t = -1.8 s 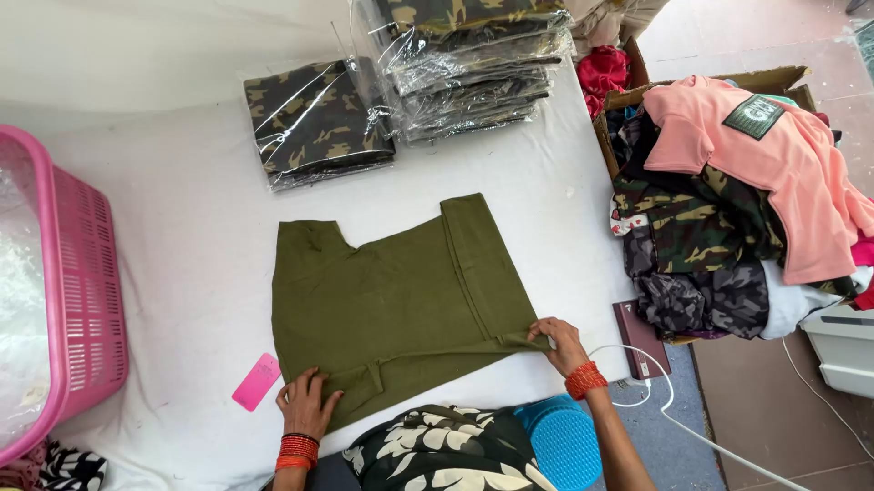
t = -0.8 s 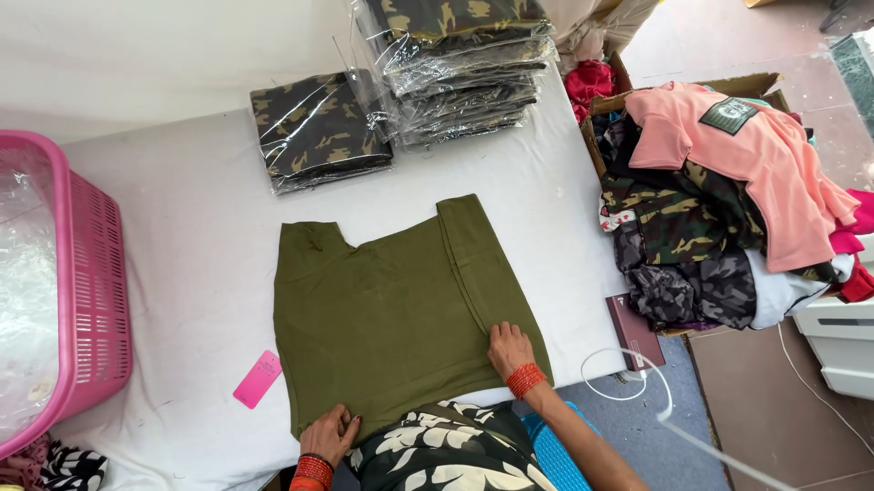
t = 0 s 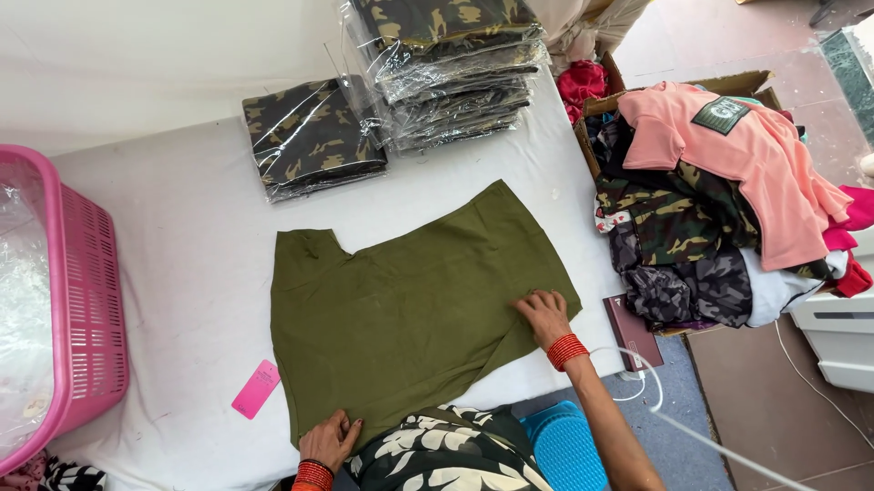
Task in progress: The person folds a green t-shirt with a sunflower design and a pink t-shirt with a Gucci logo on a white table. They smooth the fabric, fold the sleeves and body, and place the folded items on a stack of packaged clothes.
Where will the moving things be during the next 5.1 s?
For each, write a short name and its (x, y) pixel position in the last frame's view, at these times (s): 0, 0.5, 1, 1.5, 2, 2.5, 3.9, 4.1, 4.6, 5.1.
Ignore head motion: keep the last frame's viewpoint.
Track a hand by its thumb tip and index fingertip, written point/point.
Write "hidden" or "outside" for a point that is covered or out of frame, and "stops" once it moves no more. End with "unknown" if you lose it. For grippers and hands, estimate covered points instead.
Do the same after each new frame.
olive green t-shirt with pink tag: (407, 321) (412, 319) (415, 328) (421, 314) (417, 312) (407, 300) (417, 292) (420, 287) (414, 291) (416, 294)
left hand: (358, 423)/(343, 432) (344, 452)/(343, 431) (331, 388)/(329, 386) (301, 259)/(269, 245) (270, 248)/(270, 235) (311, 253)/(284, 238) (346, 433)/(305, 432) (345, 429)/(315, 435) (343, 459)/(343, 455) (347, 432)/(306, 408)
right hand: (538, 317)/(514, 303) (577, 370)/(573, 373) (539, 291)/(541, 286) (507, 202)/(492, 173) (505, 181)/(502, 176) (473, 202)/(483, 177) (548, 331)/(572, 307) (558, 333)/(580, 315) (566, 324)/(579, 311) (568, 337)/(563, 314)

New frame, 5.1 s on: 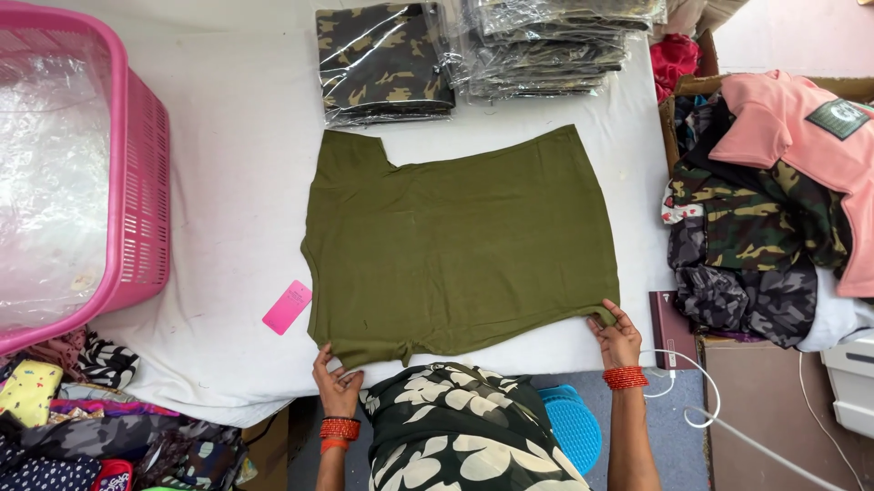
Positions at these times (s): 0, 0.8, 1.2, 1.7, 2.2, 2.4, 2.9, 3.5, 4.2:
olive green t-shirt with pink tag: (455, 252) (452, 235) (455, 228) (458, 229) (456, 227) (455, 227) (454, 234) stops
left hand: (366, 372)/(330, 342) (319, 257)/(323, 252) (289, 272)/(288, 266) (324, 293)/(312, 292) (326, 293)/(313, 294) (315, 299)/(316, 300) (319, 326)/(315, 328) (349, 293)/(364, 264) (386, 280)/(380, 266)
right hand: (604, 325)/(604, 302) (598, 261)/(597, 254) (594, 247)/(604, 249) (597, 269)/(607, 266) (602, 264)/(602, 265) (606, 262)/(602, 267) (605, 274)/(605, 280) (580, 256)/(575, 234) (579, 240)/(589, 216)

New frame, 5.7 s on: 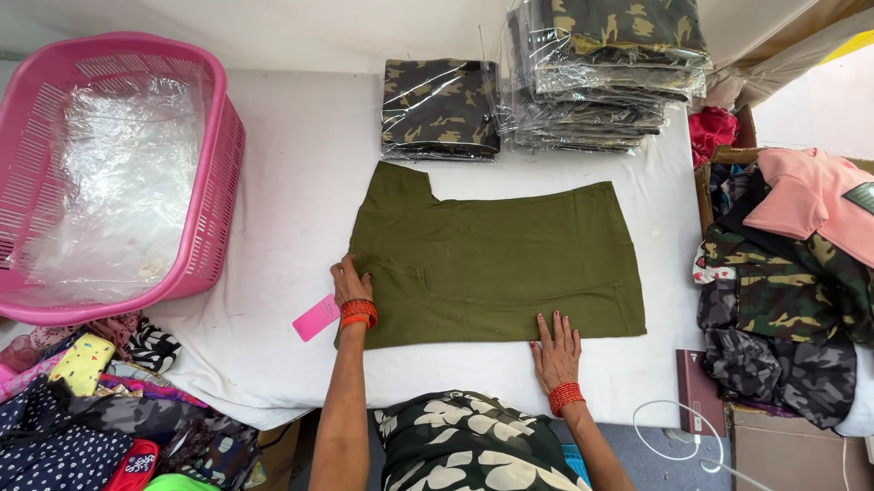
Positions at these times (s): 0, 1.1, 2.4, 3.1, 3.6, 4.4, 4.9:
olive green t-shirt with pink tag: (489, 270) (488, 274) (488, 274) (488, 274) (495, 282) (492, 292) (493, 295)
left hand: (367, 276)/(359, 263) (383, 308)/(380, 289) (427, 327)/(416, 294) (399, 268)/(396, 250) (399, 196)/(379, 173) (367, 260)/(369, 250) (369, 312)/(374, 302)
right hand: (532, 342)/(541, 314) (595, 315)/(622, 294) (551, 339)/(561, 314) (581, 264)/(592, 240) (603, 204)/(582, 187) (622, 243)/(612, 241) (620, 275)/(615, 269)

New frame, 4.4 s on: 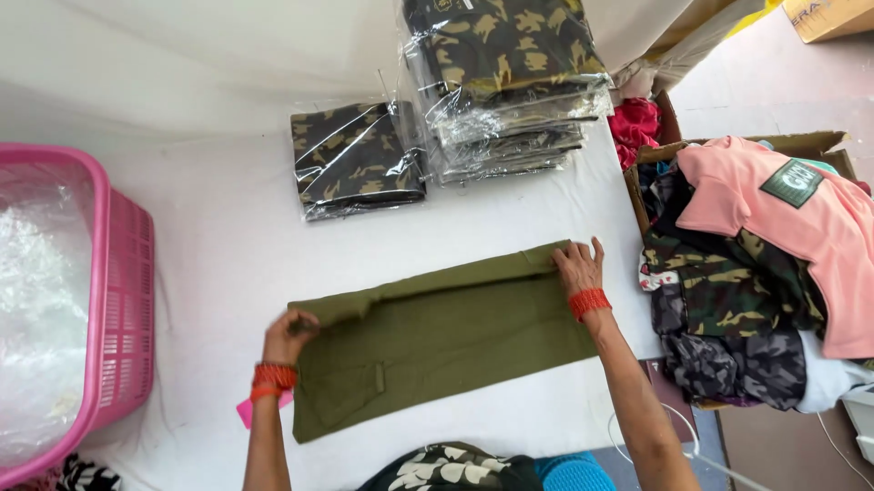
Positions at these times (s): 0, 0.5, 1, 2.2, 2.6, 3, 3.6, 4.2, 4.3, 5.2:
left hand: (315, 330)/(313, 321) (326, 387)/(329, 376) (306, 329)/(289, 320) (355, 328)/(346, 306) (338, 323)/(327, 301) (374, 324)/(345, 303) (335, 379)/(323, 354) (331, 392)/(324, 376) (334, 392)/(327, 374) (321, 346)/(307, 333)
right hand: (565, 261)/(556, 259) (570, 291)/(564, 285) (561, 298)/(553, 281) (498, 299)/(500, 271) (549, 257)/(557, 233) (502, 285)/(516, 254) (508, 335)/(516, 305) (501, 365)/(504, 336) stops

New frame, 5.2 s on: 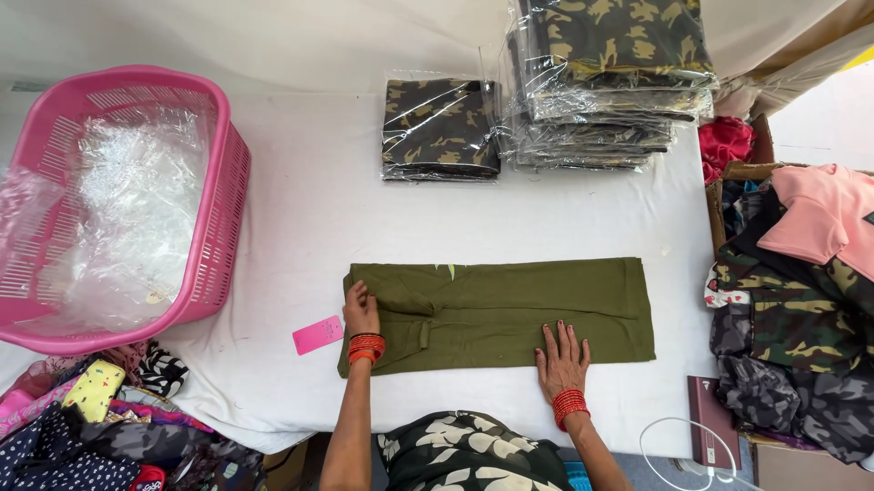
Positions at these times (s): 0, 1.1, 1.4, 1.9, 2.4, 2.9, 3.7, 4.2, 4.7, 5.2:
olive green t-shirt with pink tag: (497, 315) (493, 316) (493, 316) (493, 316) (492, 322) (493, 320) (541, 327) (466, 320) (460, 320) (455, 320)
left hand: (370, 294)/(359, 280) (441, 310)/(430, 280) (437, 298)/(416, 269) (433, 300)/(414, 273) (439, 292)/(419, 269) (502, 346)/(494, 316) (533, 346)/(533, 328) (432, 369)/(446, 365) (402, 387)/(421, 384) (399, 379)/(410, 374)
right hand: (538, 350)/(546, 324) (536, 350)/(544, 324) (527, 341)/(543, 314) (618, 283)/(641, 261) (621, 303)/(655, 306) (615, 303)/(642, 308) (698, 312)/(709, 308) (471, 301)/(482, 283) (435, 306)/(452, 291) (438, 315)/(438, 297)

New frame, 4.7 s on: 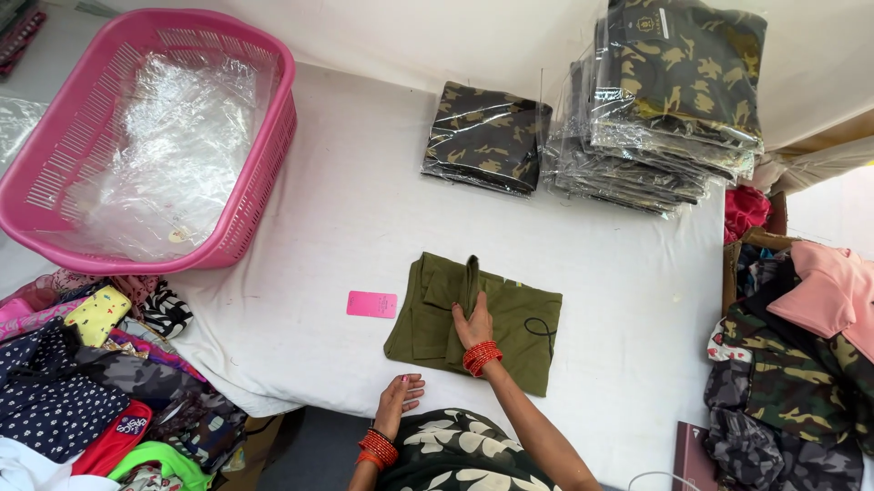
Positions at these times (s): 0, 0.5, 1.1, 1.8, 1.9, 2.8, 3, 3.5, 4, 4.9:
left hand: (403, 376)/(420, 378) (402, 367)/(411, 365) (426, 269)/(420, 261) (414, 275)/(419, 266) (415, 276)/(418, 266) (438, 333)/(435, 305) (458, 324)/(453, 293) (447, 275)/(449, 253) (452, 273)/(452, 245) (416, 345)/(398, 316)
right hand: (453, 303)/(472, 293) (456, 313)/(460, 295) (537, 301)/(543, 284) (544, 293)/(554, 293) (546, 295)/(557, 289) (517, 345)/(542, 319) (510, 341)/(539, 316) (531, 296)/(551, 275) (529, 297)/(557, 279) (534, 400)/(551, 372)

